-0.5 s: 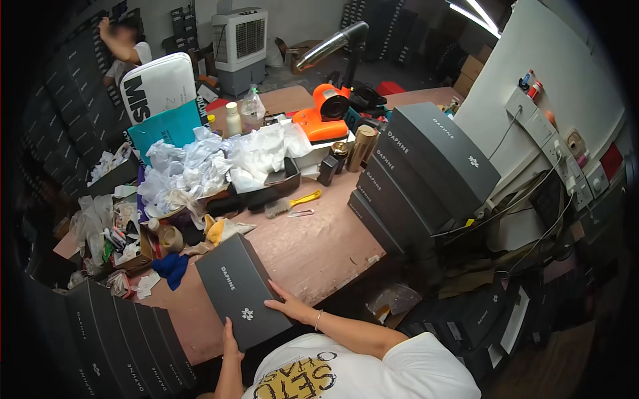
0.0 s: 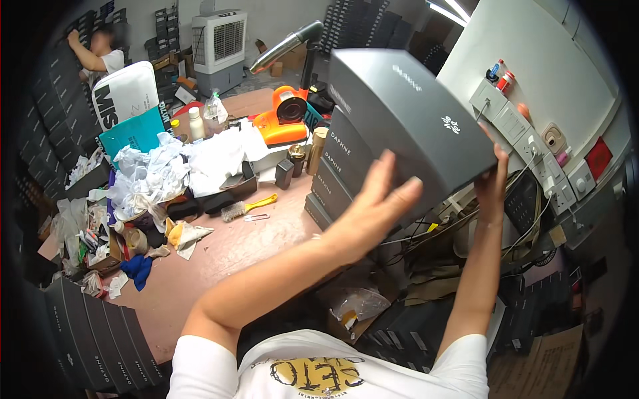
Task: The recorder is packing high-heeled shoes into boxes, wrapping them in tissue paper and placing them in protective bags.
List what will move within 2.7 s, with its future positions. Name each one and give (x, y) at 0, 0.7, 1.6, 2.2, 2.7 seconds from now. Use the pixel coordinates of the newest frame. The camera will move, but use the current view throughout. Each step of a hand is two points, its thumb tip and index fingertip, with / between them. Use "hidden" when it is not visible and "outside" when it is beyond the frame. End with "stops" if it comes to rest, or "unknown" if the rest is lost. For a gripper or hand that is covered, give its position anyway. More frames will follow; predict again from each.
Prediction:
dark gray Daphne shoebox: hidden (72, 336) (205, 281) (203, 272) (203, 272)
dark gray shoebox lid with white interior: hidden (67, 331) (224, 279) (166, 319) (153, 317)
white striped tissue paper sheet: hidden hidden hidden (180, 271) (176, 294)
right hand: (492, 146)/(474, 129) (164, 331)/(155, 314) (238, 283)/(244, 284) (209, 280)/(210, 275) (189, 332)/(180, 318)

